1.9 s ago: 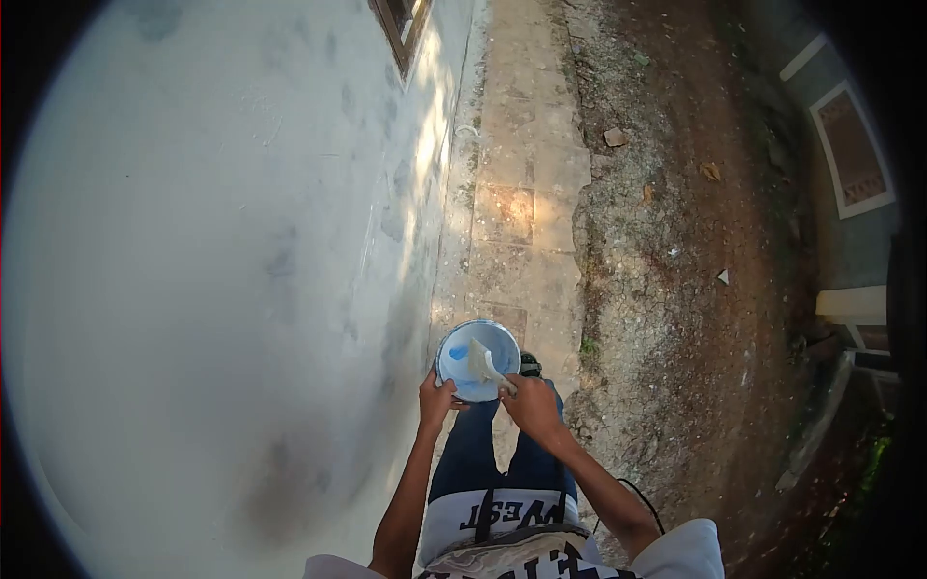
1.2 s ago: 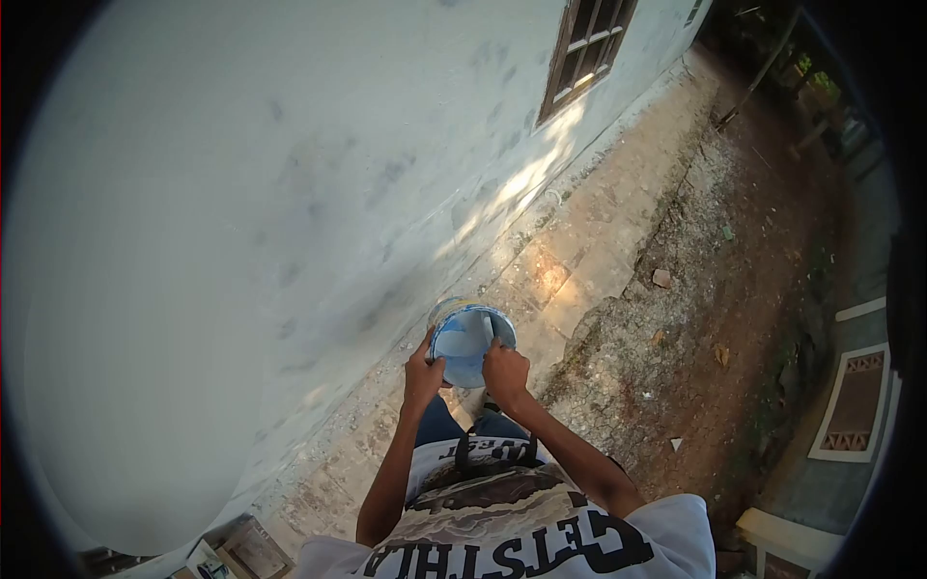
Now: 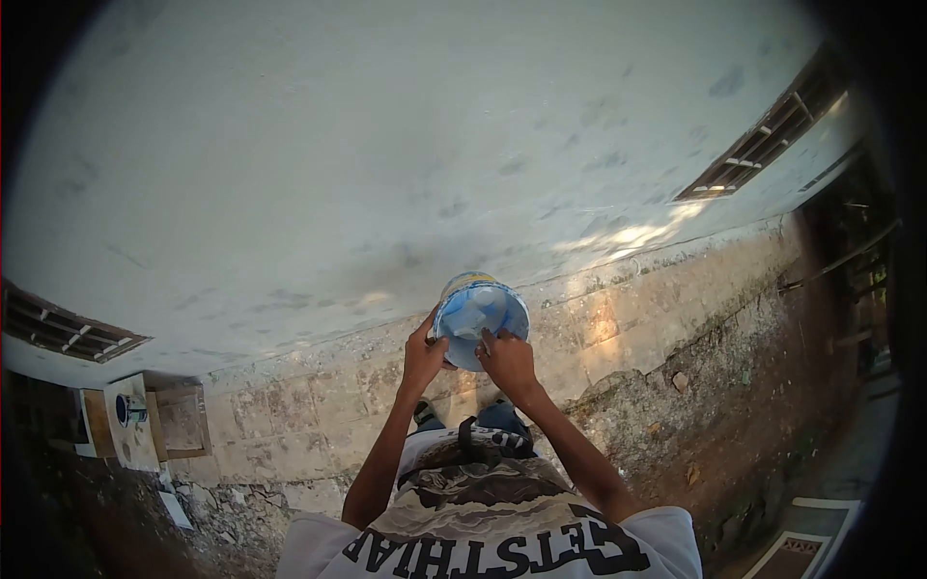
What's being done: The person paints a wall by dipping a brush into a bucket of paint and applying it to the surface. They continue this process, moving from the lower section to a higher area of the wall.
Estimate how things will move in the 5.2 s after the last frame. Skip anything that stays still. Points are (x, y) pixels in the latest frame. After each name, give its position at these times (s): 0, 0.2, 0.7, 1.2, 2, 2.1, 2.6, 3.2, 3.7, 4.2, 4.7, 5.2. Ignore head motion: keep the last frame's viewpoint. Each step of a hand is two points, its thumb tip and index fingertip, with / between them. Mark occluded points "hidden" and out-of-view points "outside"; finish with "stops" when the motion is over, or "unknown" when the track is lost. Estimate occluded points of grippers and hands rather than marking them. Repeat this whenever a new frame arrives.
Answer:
small blue paint bucket: (481, 323) (457, 328) (488, 349) (511, 370) (499, 374) (505, 374) (536, 355) (577, 335) (620, 314) (629, 299) (640, 265) (660, 237)
wide paint-covered brush: (482, 330) (466, 328) (499, 349) (506, 389) (502, 369) (508, 367) (539, 362) (570, 338) (616, 328) (626, 304) (648, 268) (667, 244)
left hand: (444, 341)/(438, 305) (422, 348)/(415, 309) (449, 360)/(452, 324) (472, 378)/(482, 342) (461, 382)/(466, 347) (466, 381)/(472, 346) (499, 361)/(502, 329) (546, 339)/(545, 309) (591, 324)/(591, 293) (603, 304)/(602, 275) (614, 266)/(611, 241) (642, 245)/(631, 223)
right hand: (481, 349)/(486, 334) (471, 345)/(477, 330) (499, 364)/(509, 351) (503, 405)/(511, 399) (502, 385)/(512, 372) (506, 376)/(516, 362) (537, 380)/(544, 367) (574, 356)/(581, 345) (610, 338)/(615, 340) (631, 305)/(623, 316) (660, 278)/(643, 285) (683, 261)/(670, 267)

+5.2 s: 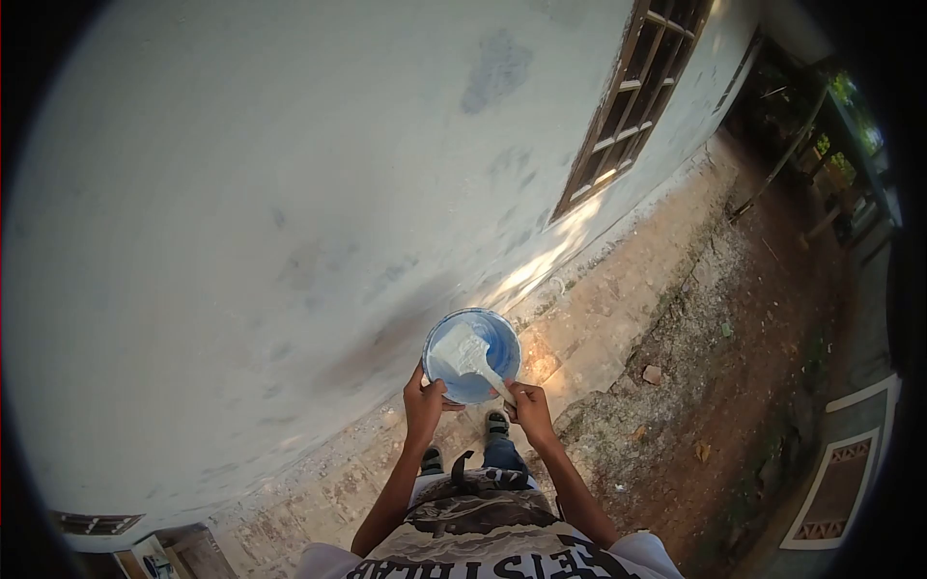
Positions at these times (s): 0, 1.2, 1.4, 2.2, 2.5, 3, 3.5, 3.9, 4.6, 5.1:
small blue paint bucket: (472, 356) (469, 320) (459, 327) (418, 357) (415, 355) (411, 358) (405, 356) (406, 357) (404, 358) (442, 343)
wide paint-covered brush: (481, 366) (508, 274) (486, 239) (460, 219) (458, 142) (445, 222) (468, 225) (444, 192) (477, 231) (458, 357)
left hand: (442, 386)/(429, 355) (453, 352)/(447, 337) (441, 361)/(433, 342) (394, 387)/(390, 365) (391, 387)/(386, 364) (388, 389)/(381, 363) (382, 386)/(376, 364) (382, 386)/(379, 365) (379, 387)/(376, 364) (410, 371)/(402, 343)
right hand: (509, 380)/(494, 393) (543, 293)/(522, 301) (525, 253)/(500, 266) (505, 223)/(474, 238) (516, 130)/(481, 151) (494, 220)/(463, 238) (522, 225)/(490, 244) (495, 197)/(464, 220) (544, 256)/(505, 274) (478, 376)/(485, 372)

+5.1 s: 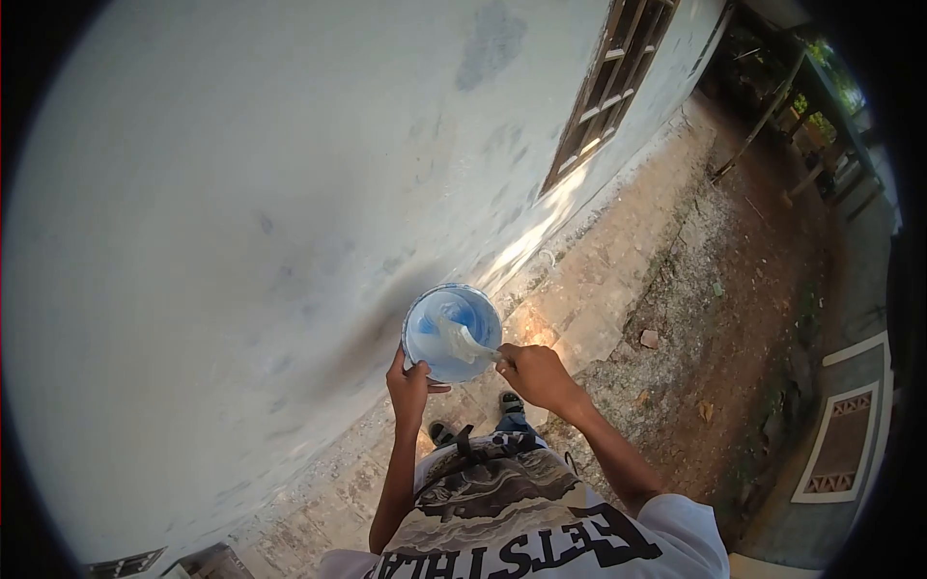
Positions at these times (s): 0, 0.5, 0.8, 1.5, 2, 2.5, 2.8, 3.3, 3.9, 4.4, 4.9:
small blue paint bucket: (452, 333) (512, 313) (527, 302) (512, 296) (495, 329) (477, 338) (472, 336) (470, 333) (485, 330) (482, 334) (494, 327)
wide paint-covered brush: (474, 347) (509, 327) (535, 298) (549, 277) (478, 160) (487, 150) (465, 147) (490, 77) (508, 124) (538, 129) (573, 80)
left hand: (423, 367)/(410, 338) (489, 347)/(468, 316) (504, 334)/(483, 308) (503, 335)/(481, 318) (490, 369)/(466, 353) (476, 377)/(450, 363) (470, 377)/(445, 364) (469, 371)/(444, 358) (480, 367)/(456, 352) (481, 373)/(455, 359) (489, 365)/(468, 350)
right hand: (497, 365)/(502, 360) (519, 337)/(529, 329) (546, 315)/(550, 304) (596, 290)/(585, 265) (506, 145)/(499, 130) (517, 131)/(509, 117) (486, 125)/(480, 113) (520, 54)/(512, 44) (541, 110)/(530, 92) (570, 119)/(563, 110) (611, 82)/(605, 74)

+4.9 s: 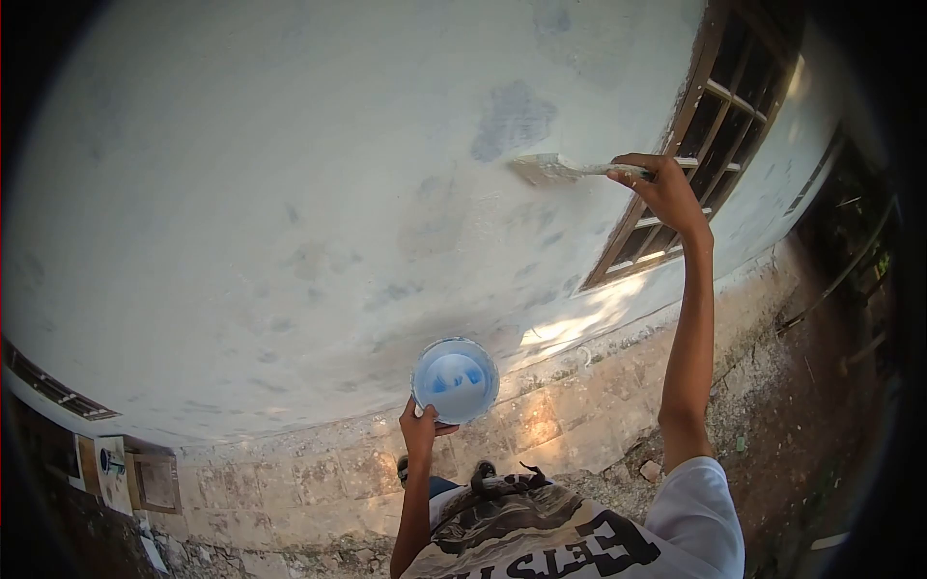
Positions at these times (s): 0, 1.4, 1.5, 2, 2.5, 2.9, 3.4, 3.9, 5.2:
small blue paint bucket: (455, 381) (492, 386) (492, 385) (471, 396) (474, 391) (517, 388) (544, 397) (525, 406) (624, 391)
wide paint-covered brush: (577, 171) (533, 393) (539, 382) (534, 291) (562, 320) (541, 405) (553, 403) (523, 420) (607, 394)
left hand: (433, 409)/(425, 389) (468, 408)/(460, 389) (469, 408)/(462, 391) (451, 419)/(444, 403) (454, 415)/(446, 400) (491, 408)/(481, 385) (513, 413)/(508, 382) (493, 423)/(488, 390) (595, 399)/(596, 370)
right hand: (612, 178)/(616, 170) (558, 394)/(555, 395) (569, 383)/(563, 388) (548, 301)/(538, 305) (587, 346)/(575, 345) (556, 417)/(555, 417) (550, 419)/(558, 421) (532, 429)/(535, 430) (610, 407)/(611, 407)

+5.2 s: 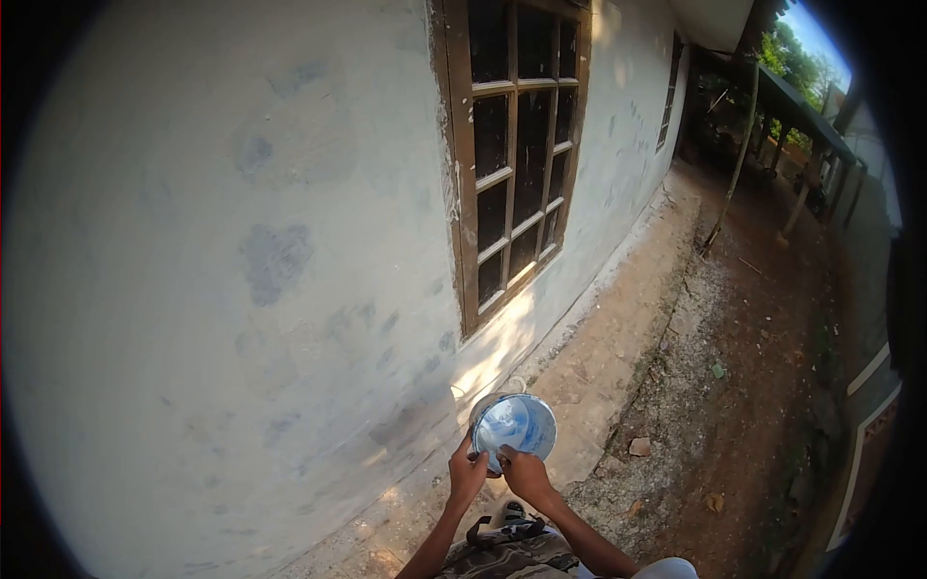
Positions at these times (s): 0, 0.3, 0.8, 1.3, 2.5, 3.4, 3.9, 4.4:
small blue paint bucket: (513, 433) (524, 416) (544, 402) (539, 396) (527, 401) (530, 410) (534, 416) (521, 417)
wide paint-covered brush: (494, 444) (530, 411) (541, 409) (547, 383) (522, 398) (532, 415) (526, 424) (533, 416)
left hand: (484, 453)/(475, 426) (500, 437)/(487, 411) (518, 422)/(508, 394) (515, 419)/(504, 395) (500, 425)/(488, 398) (505, 435)/(494, 406) (506, 440)/(498, 410) (498, 441)/(487, 418)
right hand: (502, 455)/(505, 453) (545, 428)/(548, 421) (544, 426)/(549, 425) (550, 405)/(552, 386) (528, 419)/(524, 399) (539, 428)/(540, 427) (534, 423)/(532, 420) (556, 430)/(545, 433)

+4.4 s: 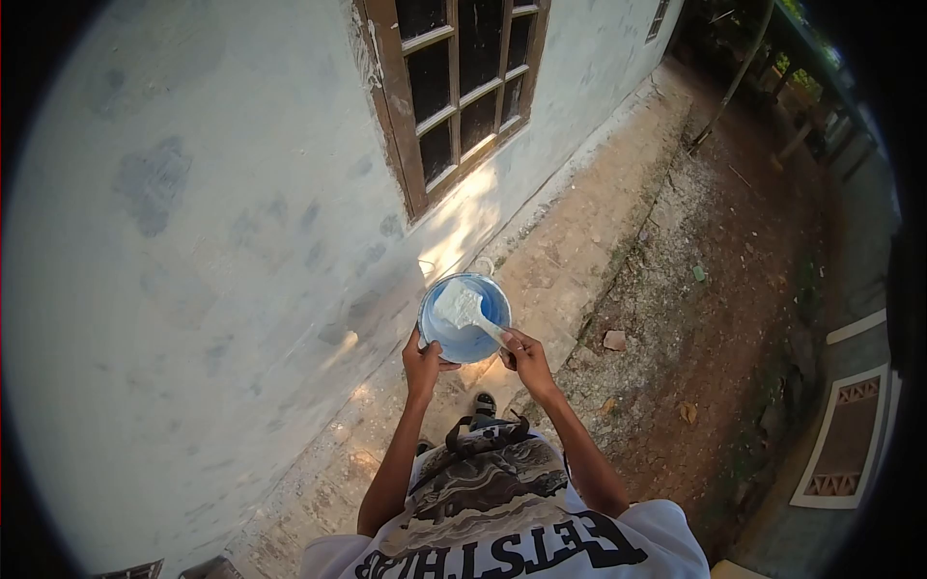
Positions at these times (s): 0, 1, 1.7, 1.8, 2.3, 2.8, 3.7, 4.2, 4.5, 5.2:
small blue paint bucket: (465, 317) (411, 341) (341, 405) (329, 415) (289, 457) (276, 482) (271, 491) (272, 494) stops
wide paint-covered brush: (477, 317) (421, 342) (355, 389) (344, 398) (296, 443) (288, 470) (284, 476) (294, 479) (279, 480) (257, 483)
left hand: (437, 346)/(425, 318) (397, 376)/(385, 359) (342, 441)/(331, 429) (330, 449)/(319, 438) (295, 487)/(286, 477) (285, 509)/(275, 500) (279, 517)/(270, 507) stops
right hand: (504, 337)/(492, 337) (441, 362)/(444, 349) (385, 405)/(376, 390) (373, 414)/(365, 400) (320, 455)/(311, 441) (311, 478)/(300, 467) (308, 483)/(290, 474) (318, 483)/(301, 475) (301, 491)/(287, 482) (275, 497)/(277, 492)

